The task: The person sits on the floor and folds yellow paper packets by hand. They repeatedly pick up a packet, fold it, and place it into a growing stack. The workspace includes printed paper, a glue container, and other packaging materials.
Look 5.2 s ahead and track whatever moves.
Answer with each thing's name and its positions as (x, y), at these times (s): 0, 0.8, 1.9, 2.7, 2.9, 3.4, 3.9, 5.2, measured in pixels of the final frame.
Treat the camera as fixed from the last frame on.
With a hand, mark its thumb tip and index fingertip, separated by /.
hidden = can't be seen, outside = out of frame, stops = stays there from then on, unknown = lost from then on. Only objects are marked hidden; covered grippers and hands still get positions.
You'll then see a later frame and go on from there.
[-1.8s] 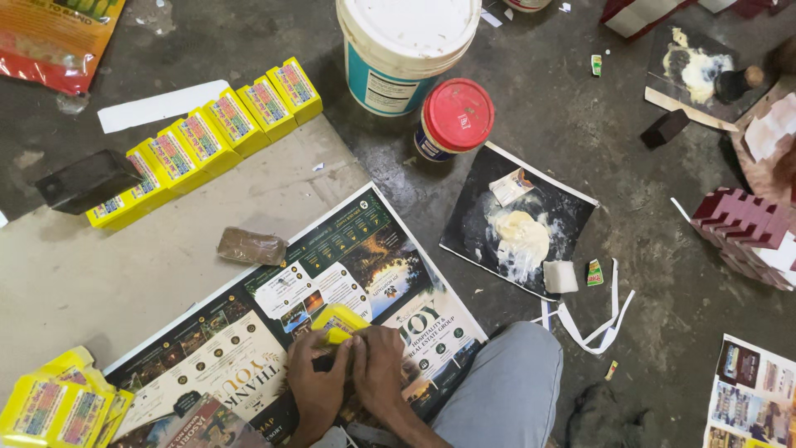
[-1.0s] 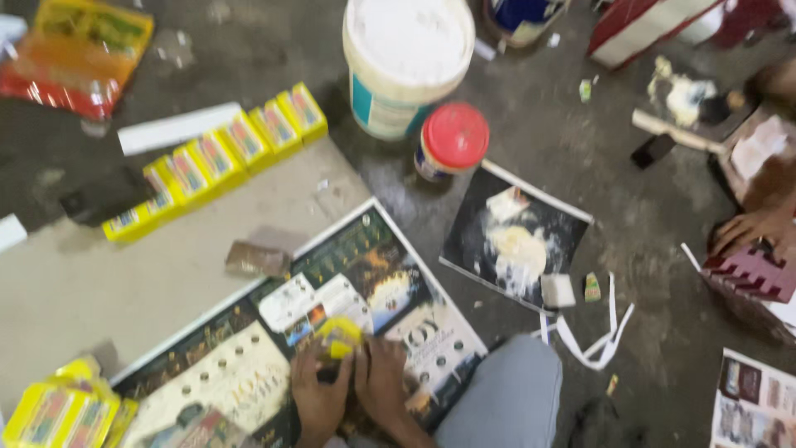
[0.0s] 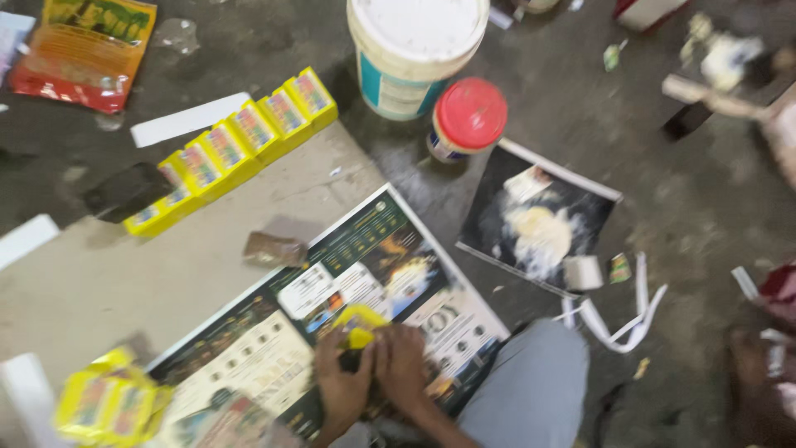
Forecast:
left hand: (370, 347)/(347, 331) (368, 349)/(346, 331) (368, 354)/(346, 332) (367, 356)/(346, 331) (366, 356)/(346, 333) (365, 357)/(345, 331) (361, 364)/(344, 337) (370, 364)/(349, 336)

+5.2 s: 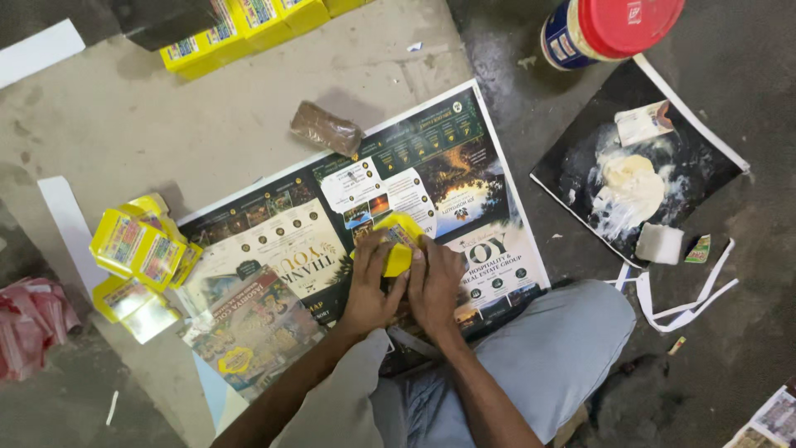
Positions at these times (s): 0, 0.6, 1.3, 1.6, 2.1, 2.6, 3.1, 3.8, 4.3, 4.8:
left hand: (404, 275)/(389, 242) (405, 272)/(389, 240) (405, 272)/(392, 239) (400, 274)/(388, 240) (396, 262)/(384, 234) (403, 238)/(382, 210) (404, 249)/(386, 220) (402, 262)/(387, 227) (400, 274)/(388, 239) (399, 279)/(384, 243)
right hand: (418, 254)/(423, 238) (421, 254)/(425, 242) (420, 253)/(421, 247) (418, 261)/(423, 250) (414, 249)/(414, 243) (407, 223)/(415, 223) (413, 239)/(418, 231) (416, 243)/(420, 236) (418, 256)/(421, 248) (412, 265)/(419, 248)

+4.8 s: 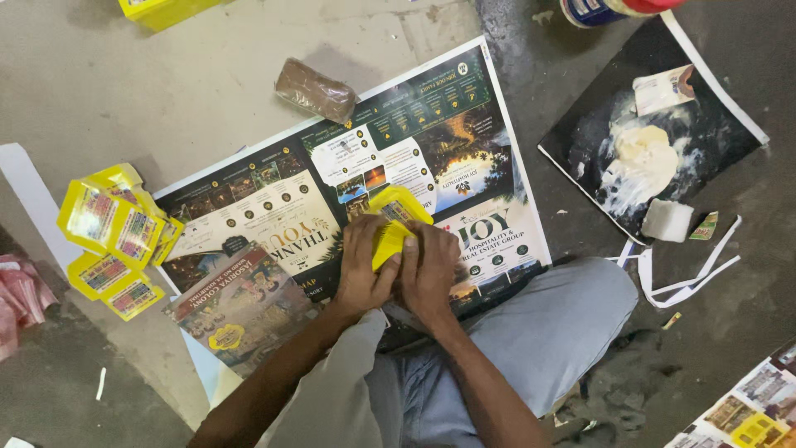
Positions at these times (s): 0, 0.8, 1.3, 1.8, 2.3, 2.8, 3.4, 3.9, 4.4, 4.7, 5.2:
right hand: (409, 239)/(417, 221) (414, 228)/(414, 222) (415, 228)/(416, 221) (416, 227)/(416, 220) (415, 228)/(417, 221) (415, 228)/(415, 222) (415, 231)/(417, 225) (414, 222)/(416, 219) (415, 226)/(418, 219) (413, 244)/(418, 227) (415, 230)/(416, 219)

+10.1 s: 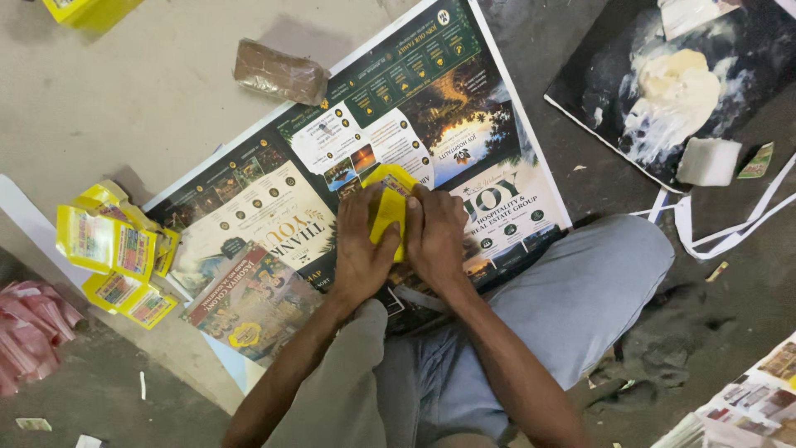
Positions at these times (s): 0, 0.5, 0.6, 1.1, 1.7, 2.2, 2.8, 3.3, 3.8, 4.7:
right hand: (413, 204)/(413, 193) (410, 206)/(409, 202) (408, 207)/(407, 202) (413, 204)/(415, 194) (414, 203)/(416, 197) (414, 204)/(414, 196) (415, 208)/(418, 199) (413, 209)/(415, 194) (412, 209)/(414, 196) (412, 205)/(420, 178)

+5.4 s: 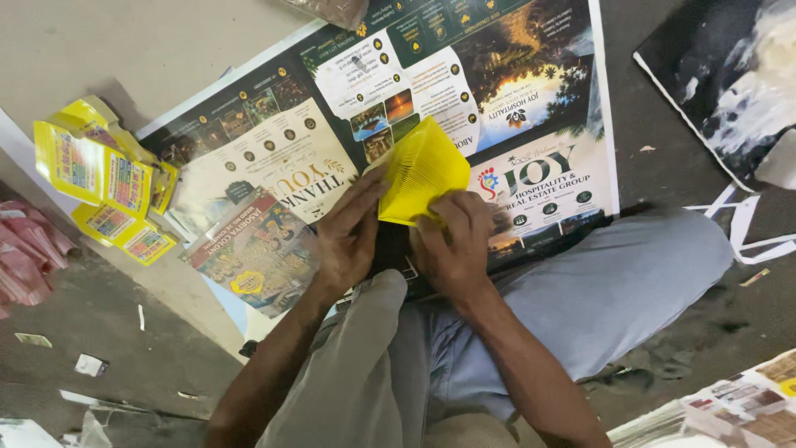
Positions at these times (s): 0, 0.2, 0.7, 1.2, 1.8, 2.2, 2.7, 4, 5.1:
bundle of yellow paper packets: (420, 172) (421, 173) (425, 161) (422, 162) (434, 169) (435, 157) (434, 168) (417, 152) (433, 161)
brown tape-wrapped block: (331, 7) (331, 7) (331, 7) (331, 7) (331, 7) (331, 7) (331, 7) (331, 7) (431, 86)
left hand: (370, 204)/(383, 185) (376, 206)/(388, 187) (399, 209)/(408, 183) (397, 214)/(410, 203) (407, 182)/(405, 142) (425, 164)/(422, 130) (438, 136)/(425, 126) (461, 205)/(462, 173) (502, 219)/(497, 168)
right hand: (413, 227)/(419, 220) (416, 232)/(414, 224) (426, 218)/(425, 199) (426, 218)/(430, 195) (393, 239)/(401, 196) (441, 169)/(450, 144) (447, 162)/(453, 150) (475, 164)/(474, 147) (431, 127)/(440, 94)

